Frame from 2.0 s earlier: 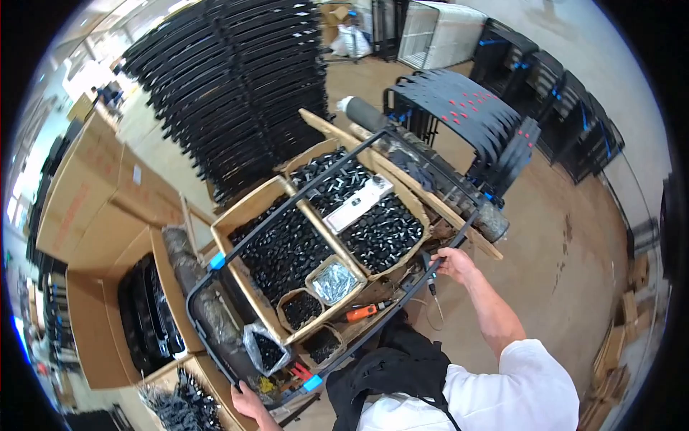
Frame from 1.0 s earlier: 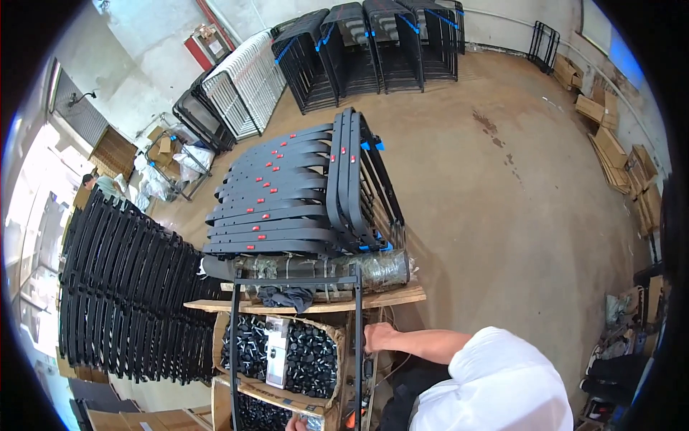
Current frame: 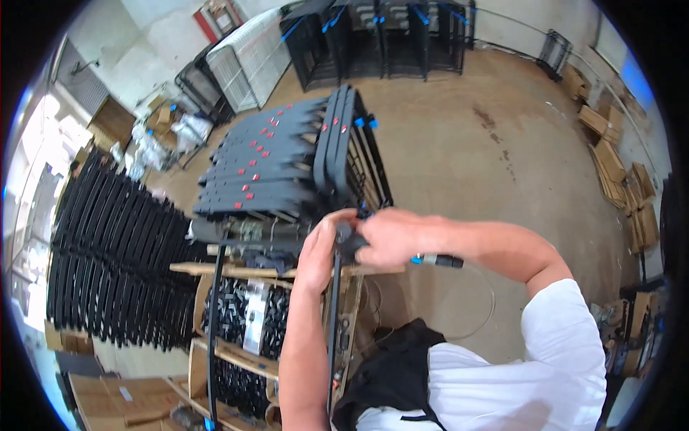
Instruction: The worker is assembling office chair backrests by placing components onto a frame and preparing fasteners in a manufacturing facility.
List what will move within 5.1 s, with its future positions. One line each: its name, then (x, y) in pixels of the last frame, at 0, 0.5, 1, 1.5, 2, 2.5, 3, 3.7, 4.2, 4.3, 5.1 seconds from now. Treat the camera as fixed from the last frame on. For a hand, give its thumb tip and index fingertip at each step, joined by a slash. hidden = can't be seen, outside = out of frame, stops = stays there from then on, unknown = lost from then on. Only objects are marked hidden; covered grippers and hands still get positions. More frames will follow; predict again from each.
black pneumatic drill with air hose: (361, 241) (336, 232) (337, 235) (341, 237) (343, 228) (224, 228) (200, 229) (208, 232) (192, 233) (186, 247) (185, 345)
left hand: (330, 219)/(352, 215) (317, 212)/(328, 210) (319, 218)/(329, 215) (326, 221)/(334, 220) (326, 210)/(334, 209) (211, 217)/(218, 216) (187, 221)/(194, 220) (195, 227)/(203, 226) (176, 228)/(184, 228) (172, 241)/(180, 240) (169, 342)/(174, 340)
right hand: (365, 255)/(375, 248) (342, 239)/(357, 240) (341, 241)/(358, 240) (349, 249)/(360, 249) (347, 245)/(354, 245) (225, 238)/(239, 238) (202, 236)/(212, 234) (210, 240)/(218, 239) (192, 244)/(199, 238) (187, 258)/(196, 252) (186, 353)/(193, 348)

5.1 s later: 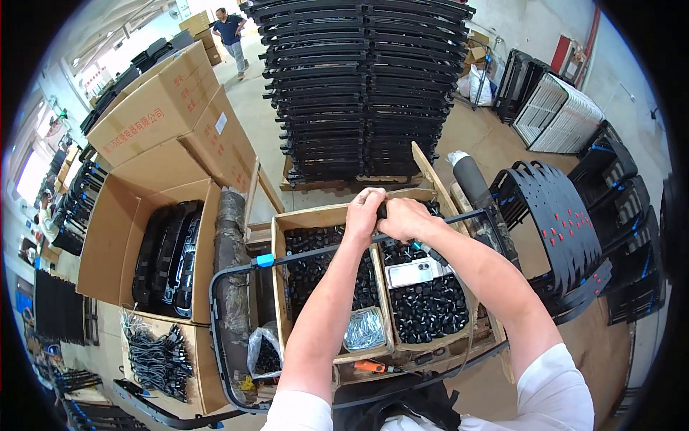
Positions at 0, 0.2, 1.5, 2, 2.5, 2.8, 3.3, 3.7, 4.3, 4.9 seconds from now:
black U-shaped metal frame with blue clips: (336, 248) (336, 248) (336, 248) (336, 248) (336, 248) (336, 248) (336, 248) (336, 248) (336, 248) (364, 237)
black pneumatic drill with air hose: (383, 212) (383, 211) (388, 219) (440, 369) (437, 398) (431, 399) (430, 400) (431, 401) (453, 398) (365, 360)
left hand: (380, 191)/(385, 196) (381, 193)/(386, 197) (387, 199)/(393, 204) (447, 352)/(448, 355) (441, 383)/(443, 381) (437, 383)/(439, 380) (433, 386)/(435, 383) (438, 387)/(438, 384) (255, 368)/(249, 360) (237, 363)/(226, 354)
right hand: (388, 224)/(393, 228) (387, 226)/(393, 230) (395, 239)/(398, 242) (435, 384)/(453, 381) (436, 410)/(447, 404) (437, 410)/(442, 403) (432, 413)/(435, 405) (433, 412)/(435, 402) (451, 417)/(451, 399) (364, 382)/(366, 365)

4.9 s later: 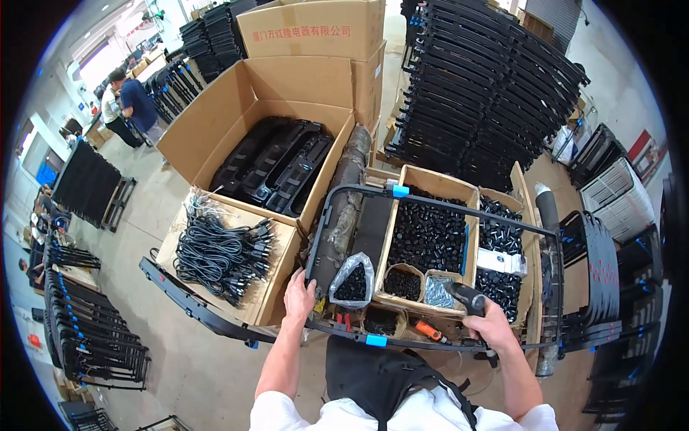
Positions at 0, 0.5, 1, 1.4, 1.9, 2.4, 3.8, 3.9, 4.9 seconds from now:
black pneumatic drill with air hose: (472, 301) (387, 269) (388, 251) (387, 250) (388, 245) (387, 243) (397, 248) stops
left hand: (315, 283)/(305, 271) (389, 247)/(388, 259) (387, 234)/(379, 242) (386, 232)/(377, 240) (389, 228)/(374, 234) (390, 226)/(374, 231) (400, 238)/(383, 239) stops
right hand: (466, 320)/(466, 308) (397, 285)/(395, 256) (392, 269)/(395, 243) (390, 266)/(396, 241) (390, 262)/(398, 231) (390, 260)/(393, 241) (398, 270)/(406, 245) stops

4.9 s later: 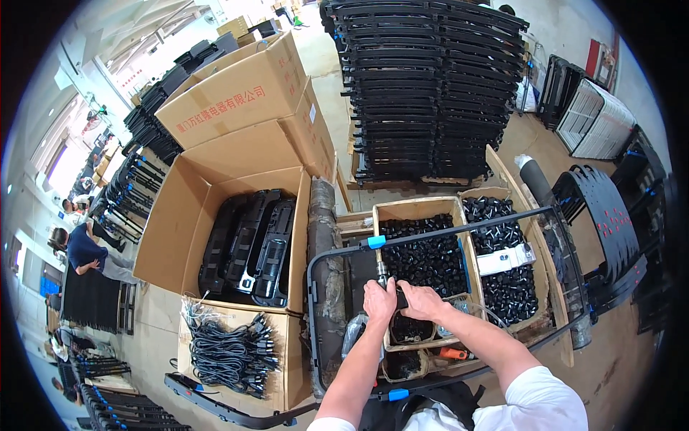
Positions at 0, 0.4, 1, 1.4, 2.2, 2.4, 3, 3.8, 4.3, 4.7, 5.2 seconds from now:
black pneumatic drill with air hose: (393, 293) (392, 291) (393, 287) (394, 282) (403, 290) (401, 290) (405, 327) (389, 429) (396, 426) stops
left hand: (392, 280)/(376, 286) (392, 276)/(375, 283) (392, 271)/(374, 278) (396, 268)/(376, 273) (401, 271)/(383, 276) (399, 272)/(381, 276) (402, 308)/(387, 313) (382, 417)/(381, 419) (392, 412)/(388, 414) stops
right hand: (403, 312)/(403, 285) (402, 310)/(403, 280) (402, 304)/(402, 272) (403, 302)/(395, 280) (407, 307)/(400, 284) (405, 308)/(398, 285) (415, 347)/(408, 326) outside/(393, 424) outside/(398, 420) outside/(403, 418) outside/(403, 413)

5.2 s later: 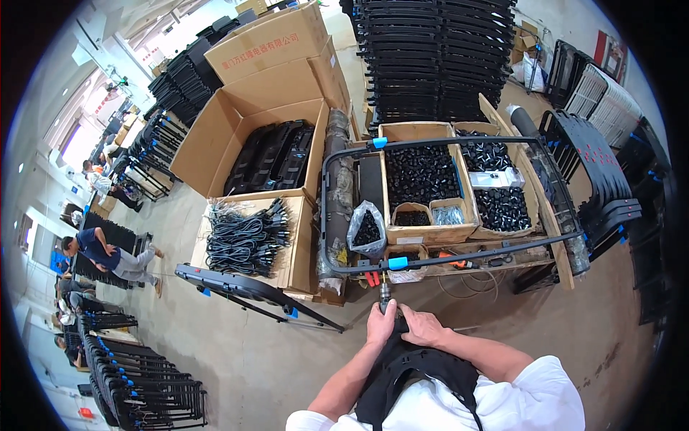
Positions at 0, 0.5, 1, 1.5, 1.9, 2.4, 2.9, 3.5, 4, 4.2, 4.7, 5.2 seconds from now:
black pneumatic drill with air hose: (395, 320) (394, 316) (393, 320) (396, 327) (411, 322) (411, 320) (410, 318) (415, 306) (418, 312) (418, 317) (436, 337) (523, 269)
left hand: (392, 301)/(388, 310) (392, 296)/(387, 305) (391, 300)/(389, 308) (393, 309)/(393, 317) (405, 305)/(404, 315) (404, 305)/(401, 315) (406, 302)/(400, 311) (417, 293)/(408, 300) (419, 294)/(412, 301) (421, 299)/(414, 305) (435, 320)/(428, 328) (493, 241)/(491, 241)
right hand: (404, 336)/(403, 307) (402, 332)/(402, 310) (400, 337)/(402, 320) (404, 343)/(403, 326) (417, 340)/(417, 316) (416, 339)/(417, 313) (416, 337)/(417, 309) (424, 330)/(418, 306) (427, 330)/(421, 304) (428, 336)/(423, 310) (435, 354)/(444, 332) (517, 290)/(526, 277)

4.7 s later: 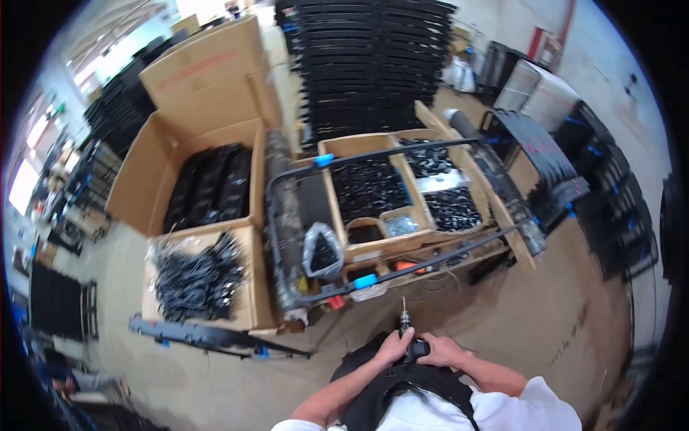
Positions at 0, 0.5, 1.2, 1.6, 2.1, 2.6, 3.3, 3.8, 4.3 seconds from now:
black pneumatic drill with air hose: (415, 345) (483, 265) (493, 245) stops
black round foot with threaded stud: hidden hidden (442, 220) (455, 173) (464, 141) (474, 143) stops
black round foot with threaded stud: hidden hidden hidden hidden (454, 216) (509, 218) (533, 228) stops
left hand: (408, 329)/(400, 337) (452, 244)/(450, 244) (444, 222)/(440, 217) (457, 171)/(454, 169) (468, 142)/(465, 138) (472, 143)/(475, 140) (468, 143)/(472, 142) (474, 143)/(473, 140) (474, 142)/(474, 141)
right hand: (416, 360)/(419, 338) (480, 284)/(486, 270) (494, 272)/(492, 274) (455, 225)/(455, 224) (455, 223)/(455, 221) (509, 222)/(505, 215) (533, 232)/(534, 227) (529, 234)/(530, 230) (527, 227)/(532, 228)

